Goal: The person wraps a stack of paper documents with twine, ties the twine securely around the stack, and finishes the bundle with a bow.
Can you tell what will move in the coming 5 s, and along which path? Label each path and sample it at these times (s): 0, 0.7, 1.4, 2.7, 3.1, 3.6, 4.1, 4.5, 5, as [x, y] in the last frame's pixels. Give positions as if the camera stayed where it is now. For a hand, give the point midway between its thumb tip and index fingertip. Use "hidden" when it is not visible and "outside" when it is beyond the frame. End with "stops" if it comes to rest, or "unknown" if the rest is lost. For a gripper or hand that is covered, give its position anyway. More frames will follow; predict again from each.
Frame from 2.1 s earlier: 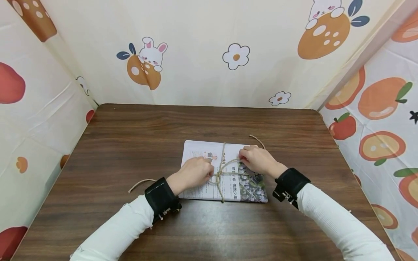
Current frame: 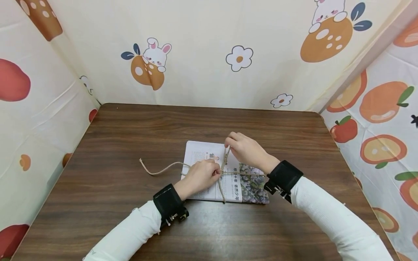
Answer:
left hand: [218, 176] [219, 179] [219, 173] [211, 161] [207, 158] [203, 157] [201, 147] [197, 147] [196, 173]
right hand: [228, 148] [211, 159] [224, 164] stops

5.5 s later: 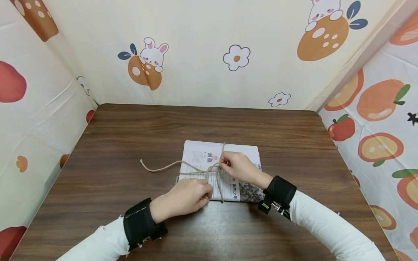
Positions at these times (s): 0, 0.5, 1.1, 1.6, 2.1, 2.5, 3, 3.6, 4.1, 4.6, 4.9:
left hand: [207, 201] [210, 191] [216, 166] [216, 166] [214, 164] [214, 163] [213, 163] [213, 164] [212, 164] [211, 165] [212, 169]
right hand: [221, 166] [221, 167] [220, 168] [220, 168] [217, 172] [205, 184] [195, 188] [206, 186] [212, 179] [226, 176] [232, 174]

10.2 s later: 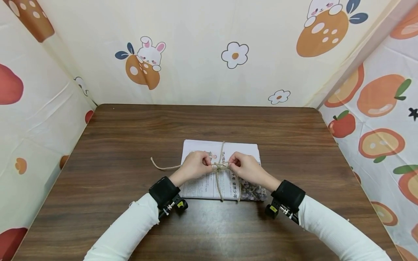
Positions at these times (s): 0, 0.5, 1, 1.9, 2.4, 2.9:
left hand: [211, 169] [203, 169] [198, 168] [205, 161] [203, 162] [201, 163]
right hand: [230, 166] [234, 164] [238, 164] [233, 165] [241, 160] [244, 157]

